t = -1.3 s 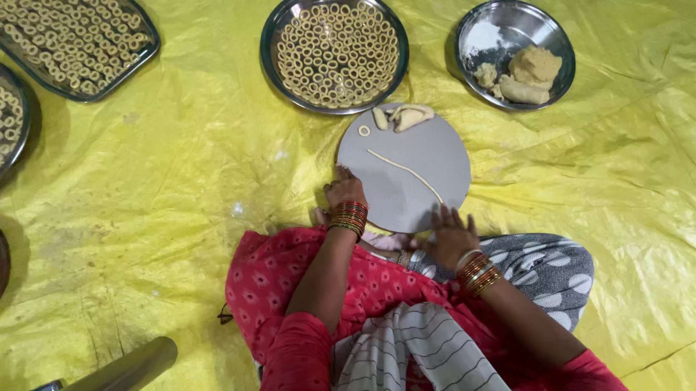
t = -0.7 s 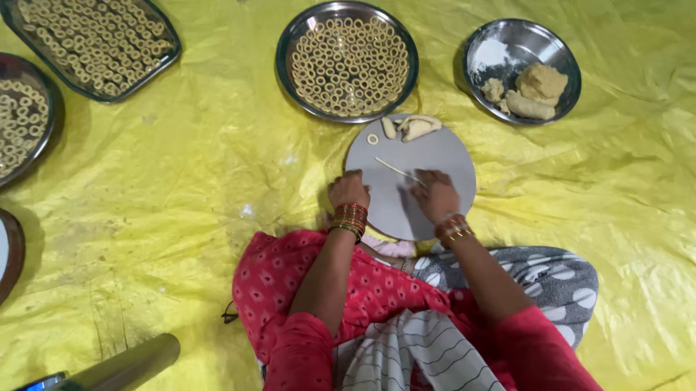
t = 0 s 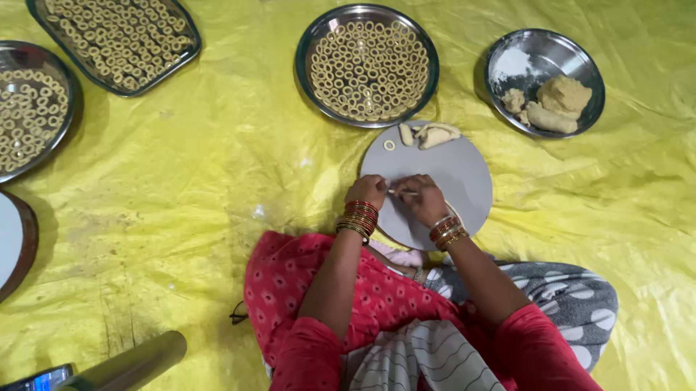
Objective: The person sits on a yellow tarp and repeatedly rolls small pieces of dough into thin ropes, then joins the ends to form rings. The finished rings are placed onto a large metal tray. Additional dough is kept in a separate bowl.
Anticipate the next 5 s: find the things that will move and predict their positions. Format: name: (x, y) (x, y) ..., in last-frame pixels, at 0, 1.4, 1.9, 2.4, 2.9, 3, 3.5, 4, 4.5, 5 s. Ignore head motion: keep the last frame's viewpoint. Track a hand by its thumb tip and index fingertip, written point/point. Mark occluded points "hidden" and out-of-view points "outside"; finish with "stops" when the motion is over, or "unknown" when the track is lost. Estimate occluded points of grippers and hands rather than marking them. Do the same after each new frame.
thin dough rope: (426, 199) (436, 211) (437, 210) (434, 211) (419, 206) (415, 203) (414, 200) (420, 197) (422, 209) (422, 209)
small dough ring: hidden hidden (420, 197) (414, 198) (401, 192) (401, 193) (405, 198) (406, 196) (408, 192) (402, 181)
left hand: (383, 184)/(383, 185) (416, 198)/(419, 191) (414, 199)/(417, 204) (408, 199)/(410, 200) (401, 191)/(402, 193) (404, 193)/(403, 197) (407, 201)/(404, 200) (405, 197)/(404, 198) (403, 187)/(404, 192) (398, 179)/(399, 184)
right hand: (403, 197)/(399, 193) (421, 210)/(413, 202) (420, 212)/(414, 205) (419, 210)/(412, 203) (433, 197)/(430, 188) (432, 193)/(433, 189) (427, 199)/(424, 195) (422, 195)/(410, 196) (419, 199)/(411, 188) (414, 185)/(410, 181)

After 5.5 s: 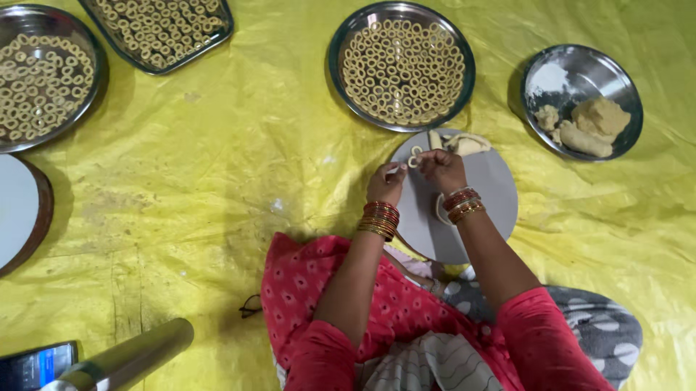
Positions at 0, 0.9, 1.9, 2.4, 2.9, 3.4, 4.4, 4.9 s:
small dough ring: (416, 151) (416, 151) (416, 151) (410, 162) (418, 118) (400, 101) hidden hidden
small dough ring: (413, 162) (415, 116) hidden hidden hidden hidden hidden hidden
left hand: (404, 169)/(397, 167) (410, 170)/(400, 163) (403, 170)/(391, 157) (401, 174)/(392, 161) (407, 178)/(397, 166) (411, 177)/(403, 165) stops
right hand: (425, 161)/(419, 159) (430, 97)/(422, 98) (421, 153)/(422, 149) (413, 160)/(418, 154) (422, 113)/(417, 112) (399, 106)/(399, 100) (398, 95)/(394, 91) (407, 102)/(404, 100)

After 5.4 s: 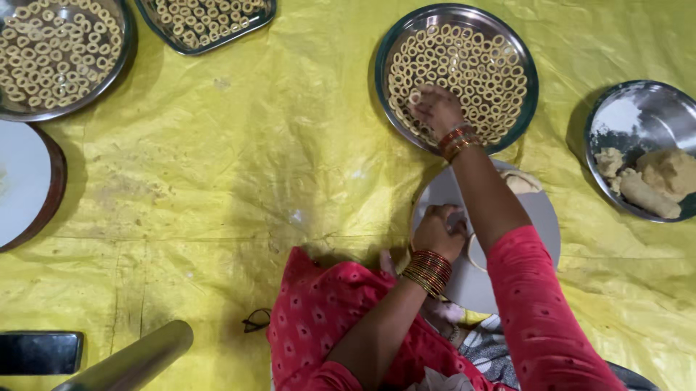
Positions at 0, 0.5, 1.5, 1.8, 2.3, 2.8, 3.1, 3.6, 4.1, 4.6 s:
left hand: (462, 225)/(458, 211) (462, 224)/(451, 208) (459, 219)/(451, 198) (460, 215)/(451, 197) (465, 219)/(455, 198) (469, 212)/(448, 210) (468, 210)/(445, 208) (468, 222)/(459, 201) (465, 231)/(468, 229) (449, 281)/(439, 225)
right hand: (428, 94)/(420, 88) (400, 99)/(393, 84) (440, 108)/(439, 102) (426, 93)/(428, 85) (429, 100)/(429, 99) (406, 71)/(404, 68) (395, 68)/(390, 68) (423, 81)/(417, 82) (539, 233)/(534, 232) (549, 270)/(559, 246)

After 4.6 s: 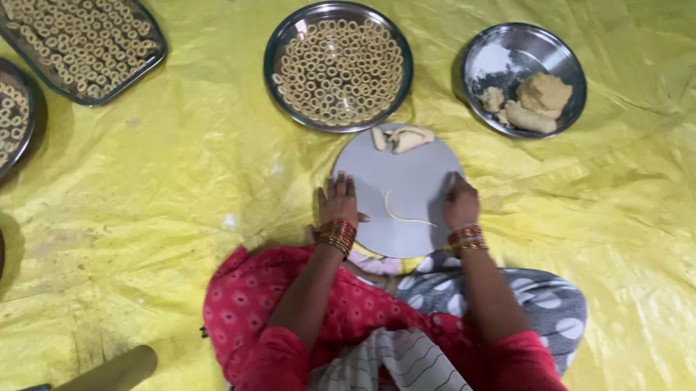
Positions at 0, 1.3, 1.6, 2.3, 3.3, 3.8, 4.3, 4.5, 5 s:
thin dough rope: (399, 218) (402, 216) (415, 213) (400, 207) (417, 192) (403, 187) (407, 195) (410, 196) (415, 196)
left hand: (369, 219)/(349, 174) (376, 199)/(372, 190) (411, 209)/(408, 175) (386, 195)/(398, 188) (409, 207)/(411, 195) (396, 184)/(399, 172) (402, 188)/(404, 177) (409, 189)/(410, 179) (412, 196)/(413, 188)
right hand: (452, 192)/(454, 170) (419, 209)/(416, 203) (434, 211)/(433, 203) (417, 213)/(418, 198) (437, 196)/(431, 191) (419, 206)/(416, 186) (424, 201)/(417, 196) (423, 205)/(417, 197) (425, 200)/(420, 196)

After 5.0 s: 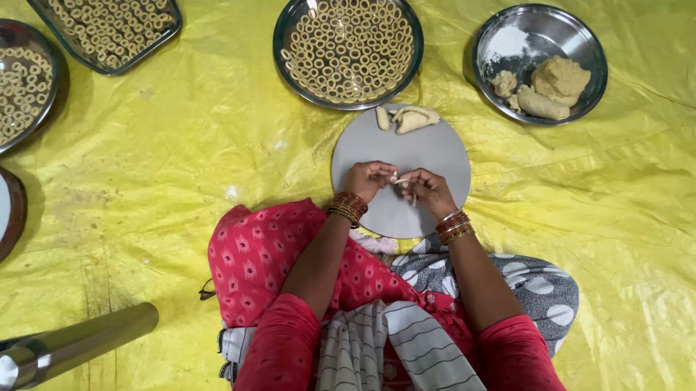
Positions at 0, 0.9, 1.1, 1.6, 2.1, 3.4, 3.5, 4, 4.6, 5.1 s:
round steel tray of dough rings: (348, 48) (348, 48) (348, 48) (348, 48) (348, 48) (348, 48) (348, 48) (348, 48) (345, 50) (334, 56)
thin dough rope: (405, 181) (408, 187) (410, 188) (414, 182) (419, 183) hidden hidden hidden hidden hidden
left hand: (394, 179)/(396, 171) (397, 185)/(398, 169) (395, 185)/(400, 169) (394, 179)/(396, 168) (395, 179)/(395, 170) (392, 174)/(396, 164) (391, 175)/(395, 164) (394, 172)/(392, 162) (311, 103)/(310, 104) (312, 111)/(305, 114)

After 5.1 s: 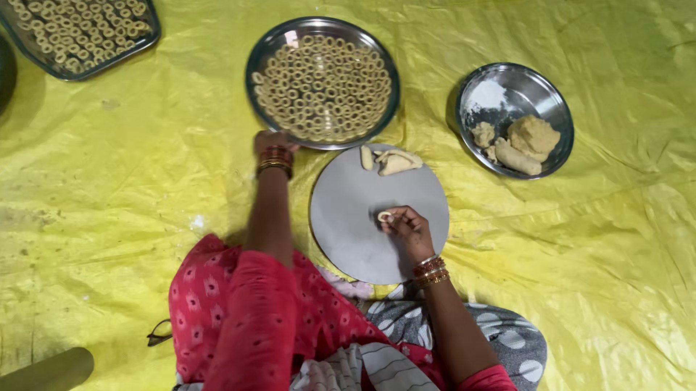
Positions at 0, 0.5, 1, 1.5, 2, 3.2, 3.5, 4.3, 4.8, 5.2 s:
round steel tray of dough rings: (323, 84) (297, 106) (310, 101) stops
small dough ring: (385, 217) (383, 217) (387, 221) (331, 162) (320, 160) hidden hidden hidden hidden hidden
left hand: (295, 137)/(287, 138) (359, 173)/(356, 174) (262, 128)/(248, 120) (252, 136)/(242, 126) (244, 135)/(235, 128) (347, 176)/(347, 167) (383, 222)/(396, 205) (392, 219)/(399, 210) (395, 213)/(400, 208) (397, 221)/(405, 205)
right hand: (391, 217)/(389, 213) (392, 217)/(387, 211) (397, 222)/(393, 215) (337, 163)/(333, 159) (324, 165)/(316, 159) (413, 231)/(418, 218) (414, 233)/(411, 224) (409, 236)/(405, 225) (409, 236)/(399, 228) (410, 240)/(398, 228)

